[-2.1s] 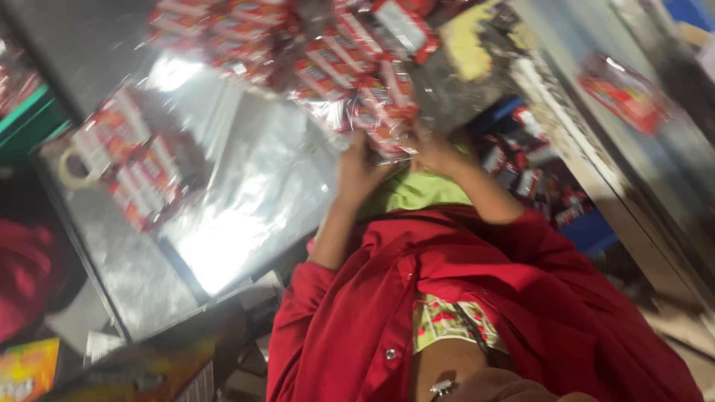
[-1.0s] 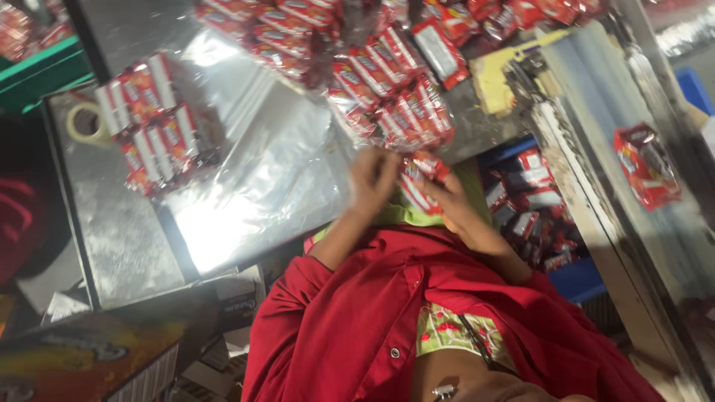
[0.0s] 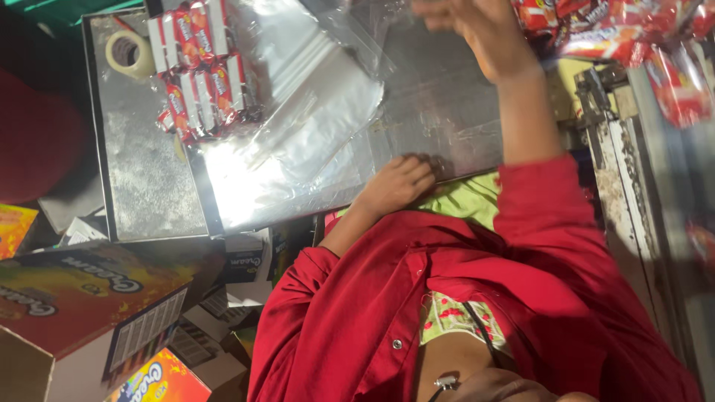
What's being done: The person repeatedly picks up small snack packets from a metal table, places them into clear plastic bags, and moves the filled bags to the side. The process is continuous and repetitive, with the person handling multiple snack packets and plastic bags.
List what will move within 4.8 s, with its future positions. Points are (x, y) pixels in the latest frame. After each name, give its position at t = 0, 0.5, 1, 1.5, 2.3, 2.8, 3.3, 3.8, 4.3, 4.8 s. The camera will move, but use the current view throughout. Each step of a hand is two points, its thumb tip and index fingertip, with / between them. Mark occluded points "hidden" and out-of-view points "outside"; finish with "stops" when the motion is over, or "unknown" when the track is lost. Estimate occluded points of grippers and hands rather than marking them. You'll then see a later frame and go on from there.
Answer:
clear bag of red snack packets: (442, 19) outside stops
clear plastic bag: (413, 117) (462, 94) (456, 100) (464, 106) (463, 104) (475, 110) (442, 112) (450, 117) (456, 107) (452, 111)
bunch of red snack packets: hidden hidden (698, 131) (666, 138) (470, 122) (479, 113) (458, 118) (452, 110) (454, 97) (449, 101)
bunch of red snack packets: hidden hidden hidden hidden hidden hidden hidden hidden (640, 84) (714, 156)
left hand: (423, 184)/(433, 169) (430, 160)/(437, 151) (431, 165)/(441, 157) (455, 165)/(466, 148) (438, 135)/(426, 114) (448, 149)/(453, 139) (453, 171)/(431, 148) (443, 166)/(433, 141) (439, 164)/(438, 146) (446, 160)/(439, 149)
right hand: (468, 19)/(448, 2) (602, 207)/(611, 184) (680, 163)/outside (603, 174)/(710, 124) (461, 150)/(499, 104) (468, 144)/(497, 109) (450, 151)/(470, 120) (432, 174)/(450, 142) (613, 68)/(643, 54) (688, 173)/outside

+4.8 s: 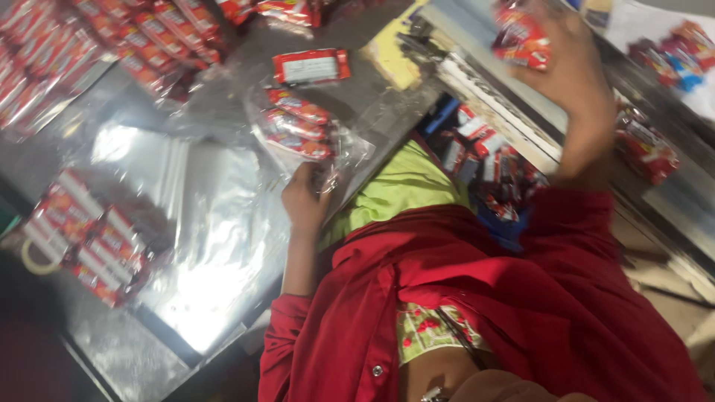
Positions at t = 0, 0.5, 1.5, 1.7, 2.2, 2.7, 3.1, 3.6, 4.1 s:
clear plastic bag: (307, 132) (293, 137) (304, 123) (307, 124) (296, 121) (286, 120) (306, 122) (297, 111) (293, 109)
bunch of red snack packets: (298, 125) (288, 107) (289, 112) (292, 112) (285, 106) (267, 102) (276, 111) (268, 94) (266, 92)
bunch of red snack packets: (523, 39) (323, 155) (271, 145) (274, 145) (265, 135) (256, 141) (275, 150) (256, 129) (255, 127)
bunch of red snack packets: hidden hidden (470, 10) (456, 15) (386, 198) (324, 126) (341, 119) (333, 121) (332, 119)
left hand: (332, 173)/(320, 168) (310, 175)/(302, 172) (334, 160)/(325, 167) (337, 161)/(328, 165) (318, 152)/(316, 162) (361, 178)/(340, 176) (387, 191)/(373, 179) (343, 164)/(326, 162) (339, 162)/(323, 158)
right hand: (516, 63)/(540, 1) (330, 155)/(323, 142) (449, 5)/outside (464, 39)/outside (419, 196)/(378, 159) (347, 166)/(356, 106) (342, 147)/(350, 104) (471, 82)/(497, 45) (525, 88)/(546, 25)

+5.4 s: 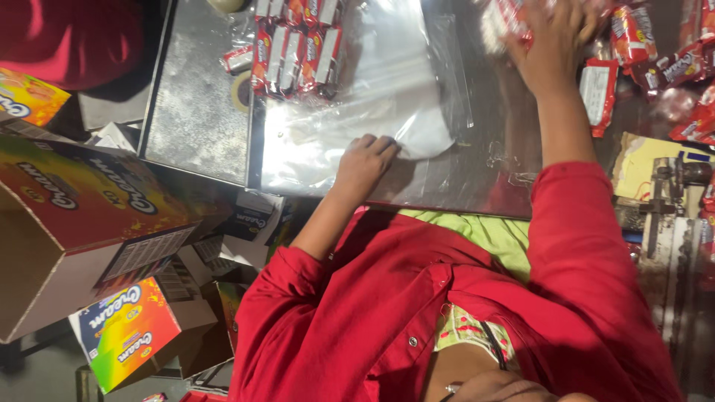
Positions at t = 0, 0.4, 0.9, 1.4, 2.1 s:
clear plastic bag: (536, 20) outside stops
clear plastic bag: (397, 89) (391, 104) (431, 111) (502, 110) (524, 123)
left hand: (389, 160)/(398, 148) (376, 172)/(381, 156) (398, 136)/(389, 139) (465, 162)/(473, 154) (500, 181)/(504, 172)
right hand: (498, 44)/(522, 11) (375, 75)/(398, 30) (580, 168)/(576, 153) outside outside

